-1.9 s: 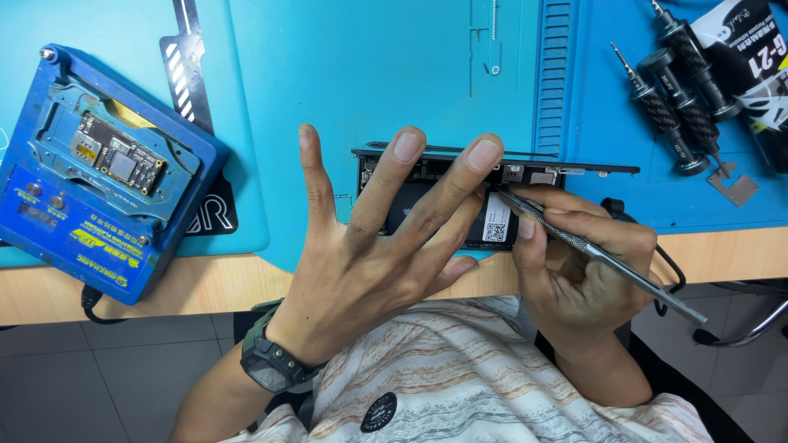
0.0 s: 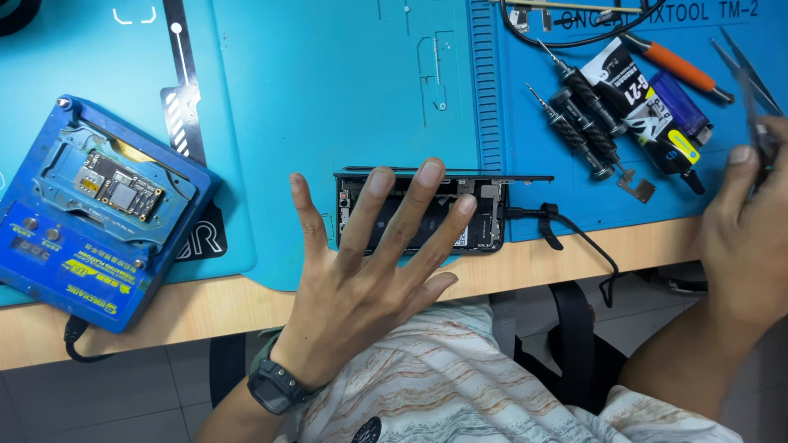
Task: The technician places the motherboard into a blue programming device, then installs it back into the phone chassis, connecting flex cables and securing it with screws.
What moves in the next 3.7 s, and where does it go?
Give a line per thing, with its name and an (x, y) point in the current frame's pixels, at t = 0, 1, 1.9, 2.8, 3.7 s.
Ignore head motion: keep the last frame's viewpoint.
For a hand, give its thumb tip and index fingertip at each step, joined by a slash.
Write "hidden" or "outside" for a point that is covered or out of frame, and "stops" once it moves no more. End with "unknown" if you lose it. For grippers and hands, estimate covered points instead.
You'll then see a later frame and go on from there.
black precision screwdriver: (590, 129) (590, 129) (670, 137) outside (744, 120)
black precision screwdriver: (584, 92) (588, 87) (575, 124) (575, 124) (610, 125)
left hand: (460, 272)/(471, 204) (464, 261)/(461, 204) (462, 261)/(463, 205) (457, 276)/(454, 220) (457, 272)/(449, 214)

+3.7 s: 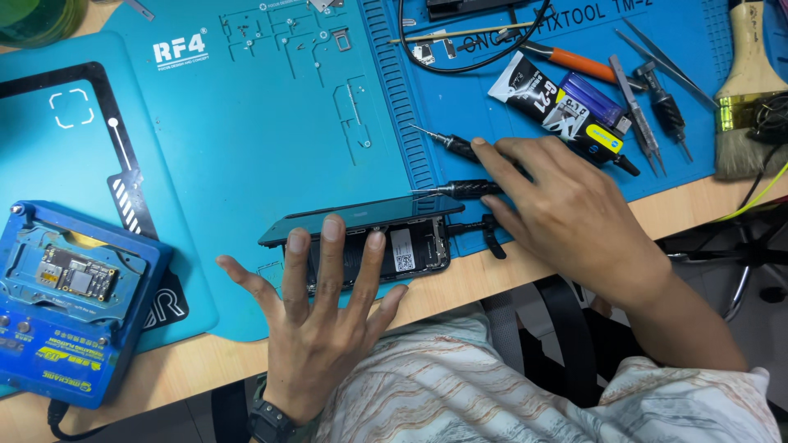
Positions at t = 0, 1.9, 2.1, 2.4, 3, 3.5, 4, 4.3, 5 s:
opened black smartphone: (366, 250) (359, 248) (364, 249) (364, 247) (358, 249) (350, 247) stops
black precision screwdriver: (459, 146) hidden hidden (279, 40) (231, 46) (381, 33) (338, 250) (286, 272) (314, 251)
left hand: (411, 289)/(383, 237) (416, 274)/(369, 253) (421, 279)/(386, 247) (420, 286)/(385, 239) (411, 284)/(385, 240) (384, 259)/(374, 267) (384, 237)/(372, 255) (378, 230)/(371, 255) (366, 230)/(367, 266)

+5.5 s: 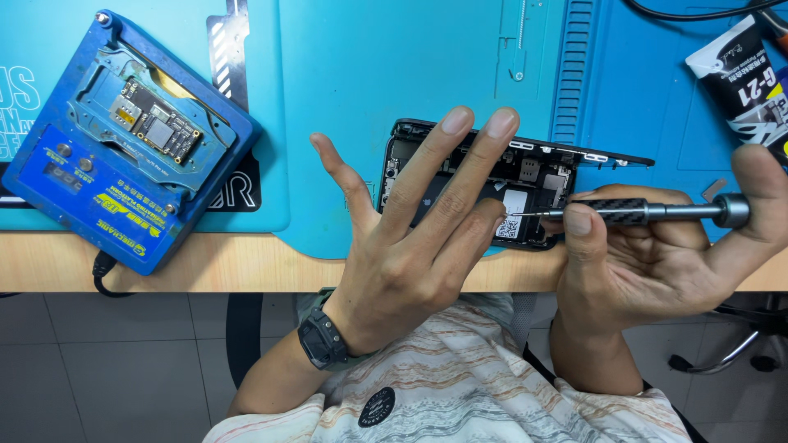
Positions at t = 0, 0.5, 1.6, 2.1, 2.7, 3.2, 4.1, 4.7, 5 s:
black precision screwdriver: (628, 213) (623, 210) (627, 210) (618, 208) (605, 200) (601, 198) (585, 198) (555, 202) (534, 204)
left hand: (503, 180)/(489, 221) (502, 178)/(490, 221) (509, 179)/(500, 205) (495, 171)/(491, 195) (505, 176)/(501, 182) (500, 173)/(499, 182) (495, 172)/(492, 180) (491, 180)/(512, 155) (501, 190)/(515, 153)
right hand: (580, 198)/(740, 164) (574, 196)/(729, 161) (583, 194)/(742, 166) (567, 194)/(701, 184) (554, 195)/(676, 177) (552, 192)/(671, 176) (555, 195)/(598, 152) (532, 202)/(564, 183) (527, 215)/(541, 187)

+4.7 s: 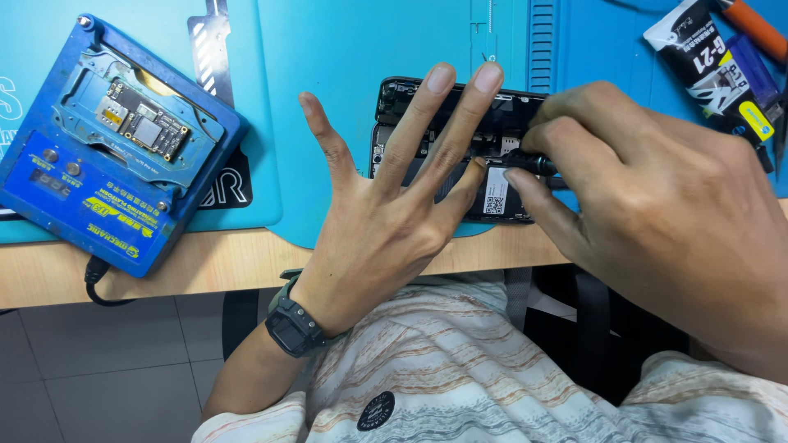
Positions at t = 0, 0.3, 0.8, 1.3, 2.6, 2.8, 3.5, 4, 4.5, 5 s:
black precision screwdriver: (536, 165) (516, 169) hidden hidden hidden hidden hidden hidden hidden (528, 158)
left hand: (474, 152)/(492, 125) (484, 159)/(495, 123) (489, 163)/(493, 123) (482, 158)/(497, 118) (479, 156)/(500, 110) (478, 160)/(501, 113) (479, 161)/(495, 117) (477, 160)/(490, 121) (477, 138)/(454, 167) (464, 135)/(448, 174)
right hand: (515, 168)/(543, 146) (511, 180)/(522, 152) (500, 125)/(523, 137) (489, 128)/(510, 122) (491, 149)/(506, 123) (479, 149)/(530, 125) (481, 148)/(524, 123) (503, 148)/(502, 133) (515, 152)/(511, 131) (521, 159)/(530, 141)

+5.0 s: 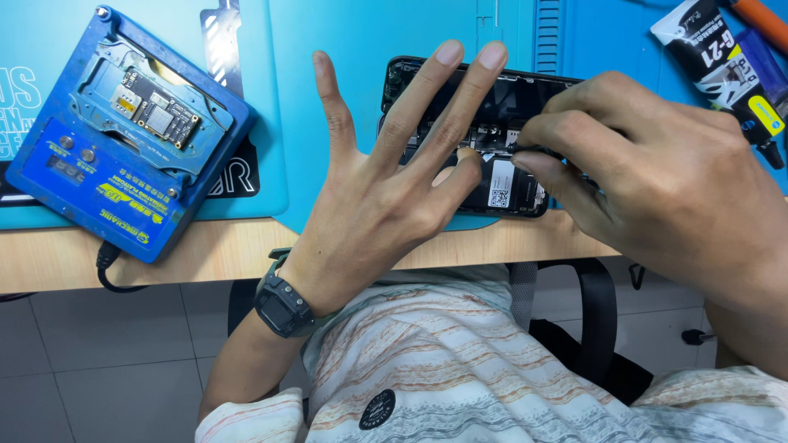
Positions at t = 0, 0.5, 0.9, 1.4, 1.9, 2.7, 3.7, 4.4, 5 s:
opened black smartphone: (470, 155) (471, 157) (472, 153) (481, 155) (482, 148) (481, 135) stops
black precision screwdriver: (532, 150) (594, 157) (707, 222) (716, 241) (587, 179) (564, 164) (605, 169) (576, 154) (580, 154)
left hand: (469, 128)/(453, 166) (461, 130)/(447, 173) (481, 139)/(491, 132) (466, 115)/(525, 88) (497, 117)/(532, 76) (485, 112)/(534, 86) (501, 115)/(533, 84) (528, 121)/(540, 77) (530, 118)/(538, 75)
right hand: (525, 151)/(534, 133) (555, 157)/(581, 132) (765, 205)/(719, 193) (709, 264)/(735, 251) (538, 170)/(625, 184) (519, 152)/(602, 159) (581, 164)/(662, 138) (554, 156)/(644, 117) (558, 158)/(650, 115)

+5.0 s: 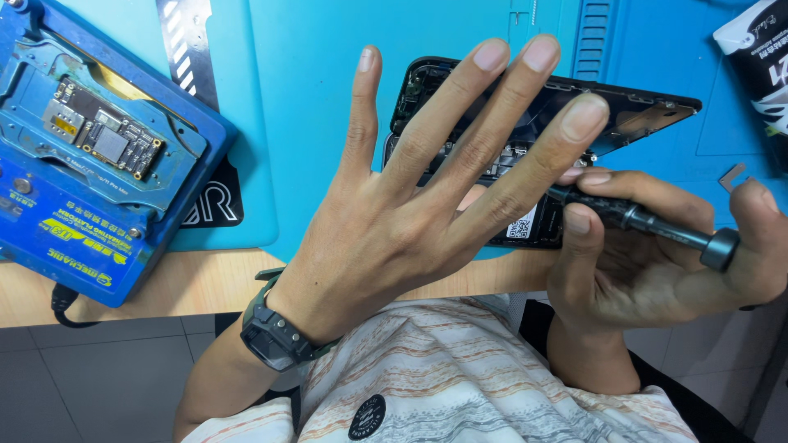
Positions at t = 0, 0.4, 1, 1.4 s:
black precision screwdriver: (625, 215) (621, 215) (624, 232) (613, 226)
left hand: (560, 150)/(587, 118) (555, 150)/(586, 121) (607, 221)/(594, 111) (611, 257)/(608, 110)
right hand: (591, 205)/(735, 198) (585, 206)/(716, 197) (592, 219)/(727, 237) (580, 213)/(713, 223)

